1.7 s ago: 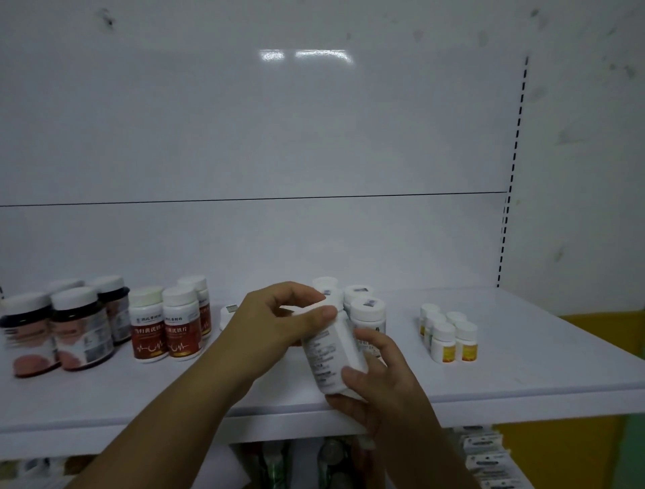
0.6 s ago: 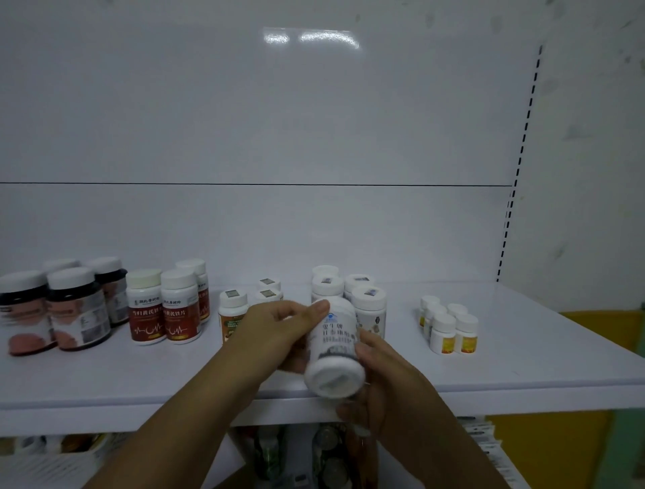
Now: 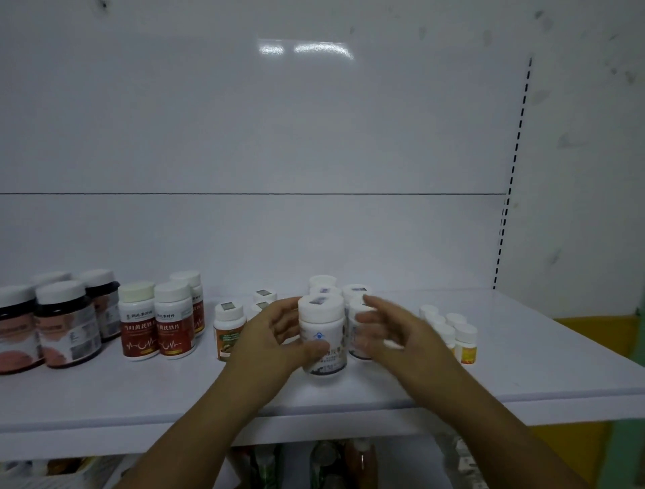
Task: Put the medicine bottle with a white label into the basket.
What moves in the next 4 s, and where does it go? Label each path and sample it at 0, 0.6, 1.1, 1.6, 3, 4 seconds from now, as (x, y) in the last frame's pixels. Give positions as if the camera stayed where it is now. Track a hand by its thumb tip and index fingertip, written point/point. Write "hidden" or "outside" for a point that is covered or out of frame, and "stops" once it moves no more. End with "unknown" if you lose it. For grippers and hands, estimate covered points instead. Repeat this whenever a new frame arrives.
white-label medicine bottle: (357, 292) (357, 301) (347, 293) (344, 364) (359, 352) (363, 388)
left hand: (325, 350)/(312, 301) (339, 339)/(319, 305) (307, 312)/(331, 326) (318, 373)/(346, 366) (358, 373)/(359, 357) (345, 375)/(372, 384)
right hand: (355, 335)/(358, 293) (345, 295)/(356, 292) (373, 258)/(368, 276) (374, 326)/(359, 325) (393, 320)/(376, 310) (365, 334)/(363, 368)

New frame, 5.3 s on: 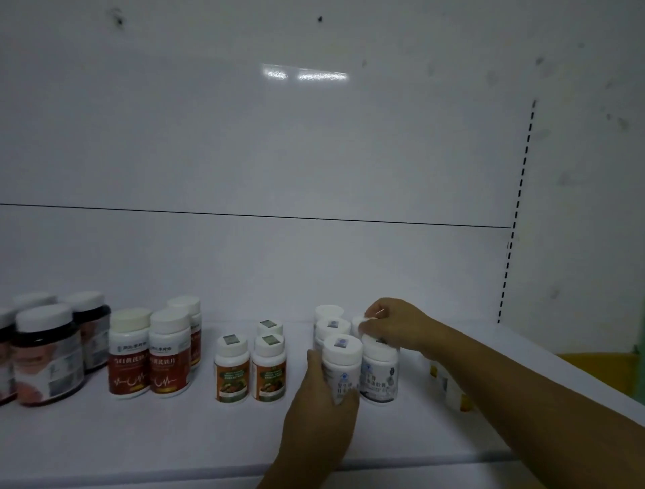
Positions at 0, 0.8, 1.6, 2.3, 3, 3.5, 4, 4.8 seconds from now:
white-label medicine bottle: (332, 330) (360, 297) (431, 450) (442, 455) (449, 479) (430, 468) (412, 460) (320, 295)
left hand: (357, 374)/(311, 336) (356, 380)/(336, 339) outside/(376, 421) outside/(387, 422) outside/(391, 445) outside/(391, 443) (390, 452)/(420, 487) (355, 376)/(332, 342)
right hand: (357, 324)/(363, 318) (387, 268)/(388, 274) (447, 413)/(441, 393) (469, 439)/(455, 381) outside/(451, 413) (420, 469)/(422, 410) (404, 379)/(399, 417) (327, 282)/(331, 276)

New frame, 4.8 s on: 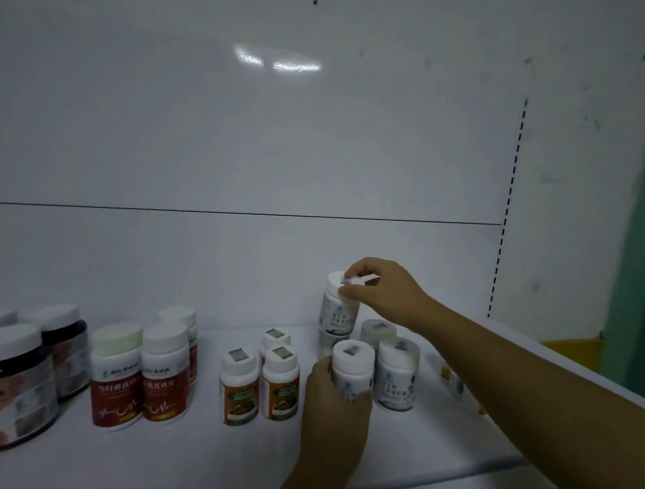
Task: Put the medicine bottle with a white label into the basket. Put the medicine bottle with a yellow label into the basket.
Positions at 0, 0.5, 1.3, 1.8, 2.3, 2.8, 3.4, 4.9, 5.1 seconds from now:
white-label medicine bottle: (341, 303) (338, 342) (343, 340) stops
white-label medicine bottle: (330, 341) (330, 341) (338, 273) (371, 406) outside outside outside hidden hidden
small yellow-label medicine bottle: (474, 401) (474, 401) (474, 401) (474, 401) (474, 401) (474, 401) (474, 401) (474, 401) (500, 390)
left hand: (374, 386)/(346, 350) (383, 389)/(342, 338) (365, 364)/(323, 332) (342, 413)/(361, 393) outside outside outside (520, 443)/(518, 408) (515, 438)/(523, 427)
right hand: (340, 287)/(343, 280) (340, 337)/(344, 331) (347, 233)/(346, 240) (362, 397)/(369, 363) outside unknown

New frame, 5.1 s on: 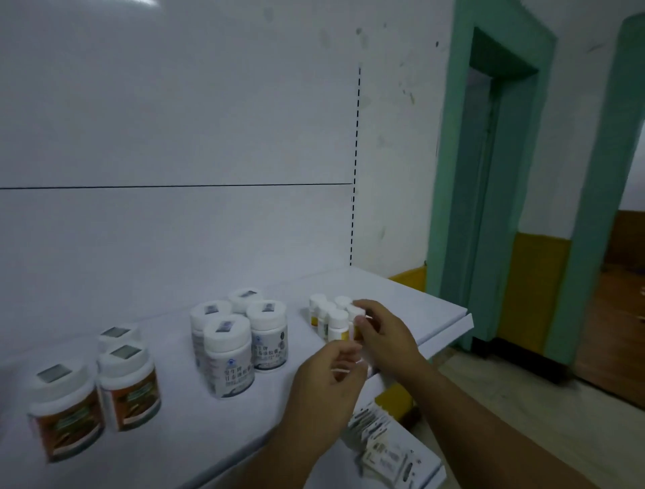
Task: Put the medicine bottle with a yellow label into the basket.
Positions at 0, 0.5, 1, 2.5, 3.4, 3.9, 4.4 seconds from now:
small yellow-label medicine bottle: (356, 322) (377, 313) (346, 352) (341, 353) (352, 321) stops
small yellow-label medicine bottle: (339, 327) (339, 327) hidden hidden (340, 328) (357, 330) (344, 337)
left hand: (363, 356)/(367, 346) (357, 354)/(362, 343) (332, 367)/(338, 354) (341, 370)/(341, 355) (343, 317)/(337, 305) (348, 312)/(351, 301) (339, 314)/(347, 307)
right hand: (358, 314)/(350, 303) (387, 306)/(381, 297) (363, 335)/(352, 320) (351, 344)/(349, 321) (353, 318)/(366, 294) (374, 325)/(346, 351) (361, 336)/(335, 350)

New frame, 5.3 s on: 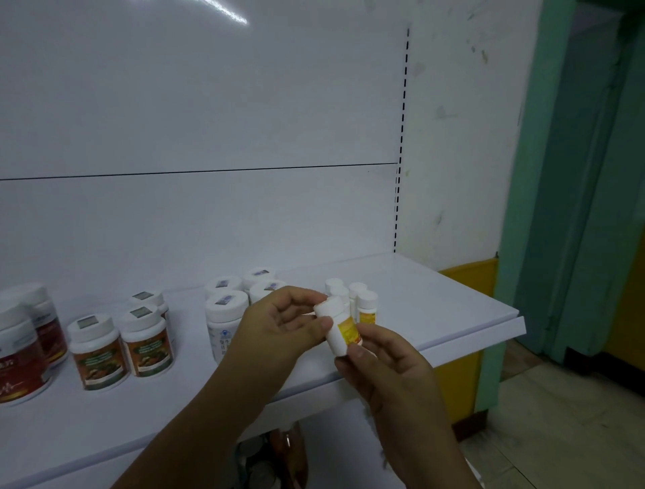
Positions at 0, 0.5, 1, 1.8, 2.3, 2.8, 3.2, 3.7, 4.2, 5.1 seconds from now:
small yellow-label medicine bottle: (338, 326) (344, 308) (350, 312) hidden hidden hidden hidden hidden (348, 313) (348, 313)
small yellow-label medicine bottle: (358, 291) (358, 291) (356, 288) (367, 294) (316, 311) (299, 310) (300, 309) (346, 281) (360, 285) (358, 290)
small yellow-label medicine bottle: (341, 293) (341, 293) (341, 293) (341, 293) (341, 293) (341, 293) (341, 293) (341, 293) (341, 293) (314, 268)
left hand: (329, 321)/(326, 300) (351, 311)/(341, 285) (354, 313)/(351, 297) (347, 308)/(351, 304) (298, 327)/(326, 318) (285, 324)/(304, 308) (291, 322)/(307, 307) (328, 299)/(339, 301) (351, 328)/(348, 321) (339, 292)/(346, 310)
right hand: (347, 348)/(351, 328) (382, 278)/(383, 270) (354, 287)/(351, 282) (390, 278)/(382, 271) (335, 285)/(316, 279) (304, 288)/(300, 280) (312, 290)/(307, 280) (359, 261)/(354, 256) (354, 283)/(353, 275) (314, 247)/(327, 257)

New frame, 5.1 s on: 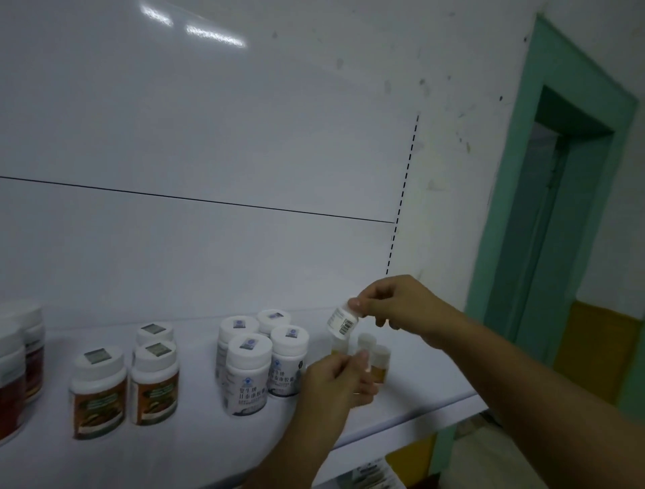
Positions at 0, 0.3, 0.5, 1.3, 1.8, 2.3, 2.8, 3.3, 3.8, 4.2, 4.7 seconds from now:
small yellow-label medicine bottle: (344, 321) (366, 340) (370, 353) (493, 477) outside outside hidden hidden hidden hidden hidden
small yellow-label medicine bottle: (340, 346) (340, 346) (340, 346) (340, 346) (340, 346) (340, 346) (340, 346) (340, 346) (341, 344) (327, 314) (411, 379)
left hand: (367, 348)/(369, 366) (357, 356)/(367, 342) (364, 374)/(370, 347) outside/(480, 473) outside outside outside (455, 462)/(433, 405) (376, 438)/(366, 392) (351, 379)/(337, 348) (392, 390)/(415, 386)
right hand: (349, 301)/(356, 311) (368, 316)/(365, 326) (377, 332)/(366, 330) (515, 471)/(502, 453) outside outside outside outside/(437, 472) (342, 326)/(341, 316) (336, 299)/(336, 292) (416, 353)/(409, 344)

